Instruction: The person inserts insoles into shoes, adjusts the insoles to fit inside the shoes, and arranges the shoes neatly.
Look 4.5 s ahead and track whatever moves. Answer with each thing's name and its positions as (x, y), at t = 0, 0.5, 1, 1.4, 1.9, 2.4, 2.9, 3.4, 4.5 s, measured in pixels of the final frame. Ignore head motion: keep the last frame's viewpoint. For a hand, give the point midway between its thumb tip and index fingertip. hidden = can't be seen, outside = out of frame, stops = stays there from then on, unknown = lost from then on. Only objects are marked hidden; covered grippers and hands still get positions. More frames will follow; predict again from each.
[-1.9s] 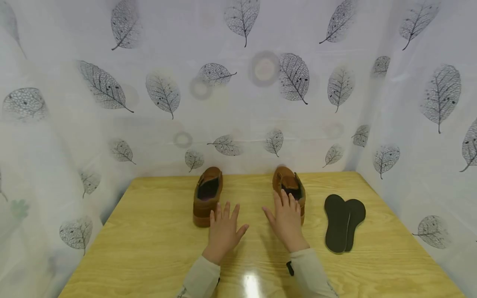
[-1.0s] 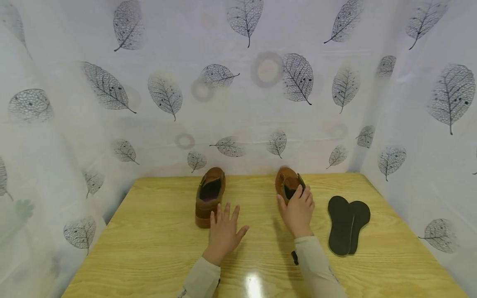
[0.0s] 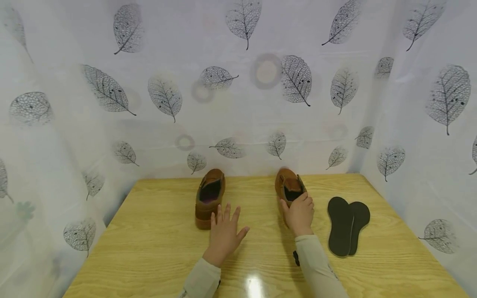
brown leather loafer: (291, 194) (291, 194) (287, 197) (281, 200) (276, 203) (274, 206) (271, 210) (270, 214) (270, 215)
right hand: (295, 197) (293, 198) (289, 200) (283, 206) (278, 210) (275, 214) (272, 220) (271, 223) (274, 223)

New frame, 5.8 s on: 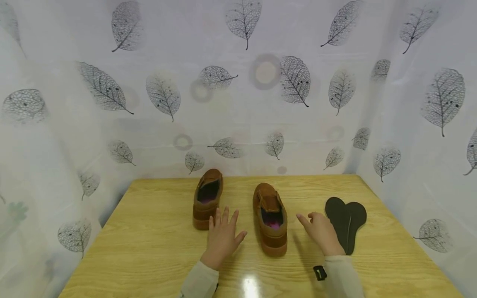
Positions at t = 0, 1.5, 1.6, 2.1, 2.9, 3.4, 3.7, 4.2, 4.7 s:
black insole: (338, 224) (338, 224) (338, 222) (338, 222) (338, 218) (337, 216) (335, 214) (328, 208) (321, 205)
right hand: (303, 217) (333, 233) (334, 234) (334, 234) (331, 229) (333, 224) (331, 221) (324, 217) (320, 211)

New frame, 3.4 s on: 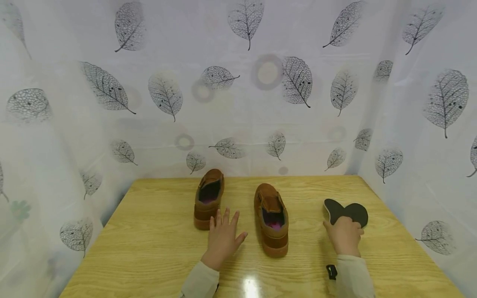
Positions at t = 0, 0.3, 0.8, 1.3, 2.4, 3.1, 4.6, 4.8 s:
black insole: (338, 217) (337, 214) (330, 209) (323, 206) (292, 195) (279, 204) (271, 227) (272, 226)
right hand: (335, 225) (332, 222) (326, 217) (321, 212) (298, 204) (288, 213) (281, 230) (282, 229)

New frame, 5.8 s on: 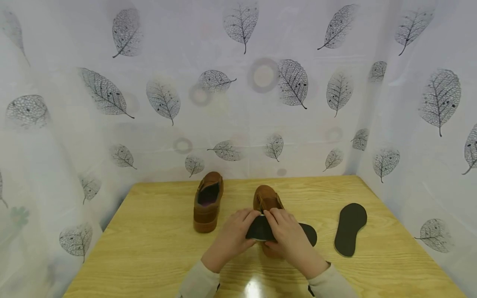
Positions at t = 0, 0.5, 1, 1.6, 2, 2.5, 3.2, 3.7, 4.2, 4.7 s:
black insole: (274, 229) (273, 230) (276, 228) (300, 230) (306, 243) (302, 243) (296, 241) (291, 238) (286, 235) (282, 232)
left hand: (259, 228) (260, 228) (256, 222) (254, 216) (260, 211) (268, 211) (268, 211) (268, 208) (269, 205) (268, 204)
right hand: (265, 229) (265, 228) (274, 228) (296, 223) (299, 235) (298, 233) (288, 229) (285, 226) (280, 222) (276, 219)

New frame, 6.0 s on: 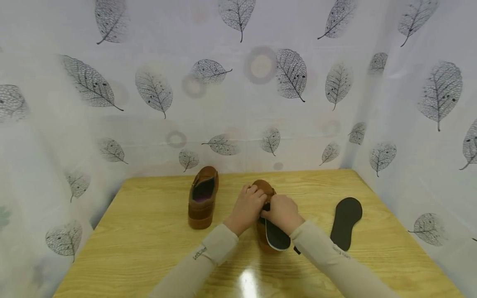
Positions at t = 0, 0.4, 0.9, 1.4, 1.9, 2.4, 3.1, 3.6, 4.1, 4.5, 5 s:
black insole: (274, 227) (272, 229) (272, 226) (271, 225) (270, 223) (269, 222) (266, 218) stops
right hand: (266, 215) (267, 229) (269, 227) (268, 222) (266, 217) (264, 213) (264, 227) (265, 221) (266, 227) (266, 221) (265, 216)

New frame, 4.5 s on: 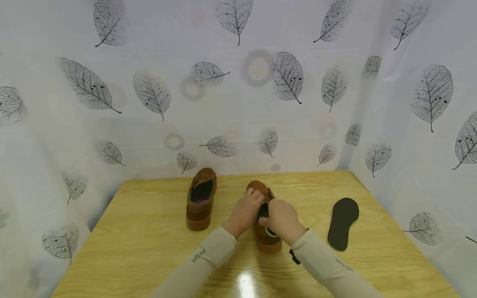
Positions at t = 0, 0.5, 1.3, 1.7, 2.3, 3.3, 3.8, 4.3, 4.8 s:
right hand: (264, 222) (263, 217) (261, 214) (260, 216) (274, 219) (274, 218) (273, 217) (269, 224) (270, 234)

